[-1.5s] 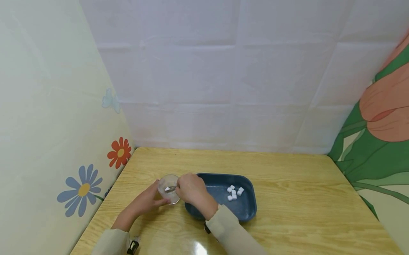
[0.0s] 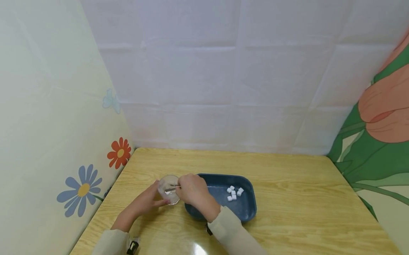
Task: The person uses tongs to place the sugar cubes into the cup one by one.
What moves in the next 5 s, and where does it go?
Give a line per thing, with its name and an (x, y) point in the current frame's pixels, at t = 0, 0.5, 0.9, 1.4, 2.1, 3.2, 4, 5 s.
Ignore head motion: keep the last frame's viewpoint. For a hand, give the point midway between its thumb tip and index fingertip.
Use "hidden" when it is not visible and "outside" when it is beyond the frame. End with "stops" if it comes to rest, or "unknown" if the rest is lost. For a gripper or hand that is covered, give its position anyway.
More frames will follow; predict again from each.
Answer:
small metal tongs: (173, 188) (176, 185) (184, 181) (191, 179) (203, 178) (218, 181) (230, 183) (237, 188)
right hand: (180, 193) (182, 190) (189, 188) (193, 183) (205, 182) (219, 185) (231, 187) (239, 193)

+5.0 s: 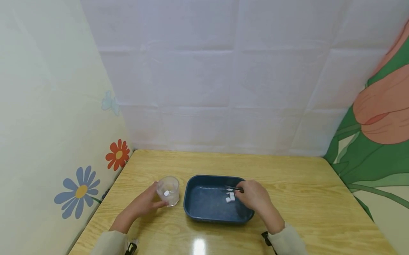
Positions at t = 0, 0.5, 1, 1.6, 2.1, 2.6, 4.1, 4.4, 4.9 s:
small metal tongs: (236, 188) (237, 190) (237, 190) (237, 190) (235, 189) (233, 187) (224, 182) (221, 181) (217, 180)
white sugar cube: (228, 192) (228, 192) (227, 191) (227, 190) (225, 188) (223, 186) (214, 181) (211, 180) (207, 179)
right hand: (237, 194) (239, 195) (239, 195) (240, 195) (238, 193) (236, 191) (227, 186) (224, 185) (220, 184)

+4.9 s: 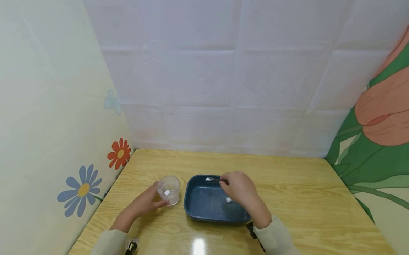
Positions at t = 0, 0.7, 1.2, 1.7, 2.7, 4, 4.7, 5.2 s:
small metal tongs: (218, 180) (212, 179) (206, 180) (200, 180) (187, 182) (176, 186) (174, 187) (172, 188)
white sugar cube: (208, 179) (201, 179) (196, 178) (190, 179) (178, 181) (167, 186) stops
right hand: (221, 184) (214, 183) (208, 183) (202, 183) (190, 186) (178, 190) stops

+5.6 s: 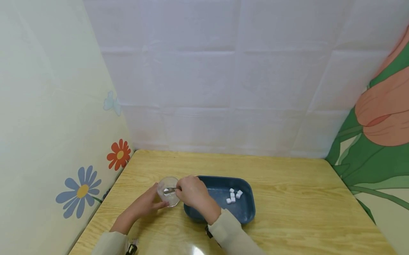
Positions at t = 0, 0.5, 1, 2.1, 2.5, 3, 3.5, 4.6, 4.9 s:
small metal tongs: (171, 190) (172, 190) (172, 191) (188, 180) (196, 177) (204, 178) (214, 180) (231, 184) (236, 187)
right hand: (177, 194) (178, 195) (180, 197) (191, 185) (198, 182) (207, 183) (217, 184) (234, 189) (239, 192)

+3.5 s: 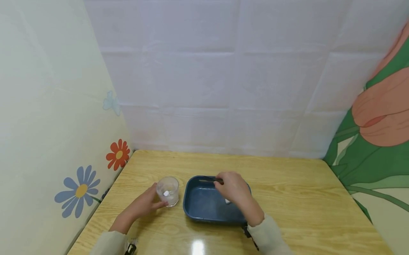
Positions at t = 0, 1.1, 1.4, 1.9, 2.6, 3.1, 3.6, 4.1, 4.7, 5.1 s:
small metal tongs: (213, 180) (229, 184) (235, 187) (238, 189) stops
right hand: (215, 183) (233, 189) (237, 191) (240, 194) stops

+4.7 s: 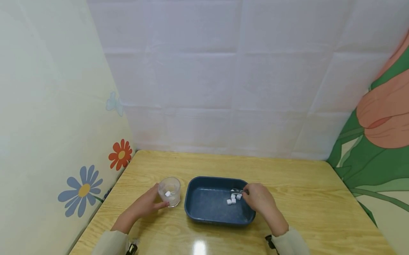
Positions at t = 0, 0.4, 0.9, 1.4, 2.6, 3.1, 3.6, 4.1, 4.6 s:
small metal tongs: (241, 191) (240, 191) (238, 188) (235, 186) (222, 181) (216, 180) (211, 179) (206, 178) (200, 178)
white sugar cube: (233, 191) (233, 191) (229, 188) (227, 185) (213, 180) (207, 179) (201, 179) (196, 178) (189, 177)
right hand: (245, 195) (245, 195) (242, 192) (238, 190) (225, 185) (219, 184) (214, 183) (208, 183) (203, 182)

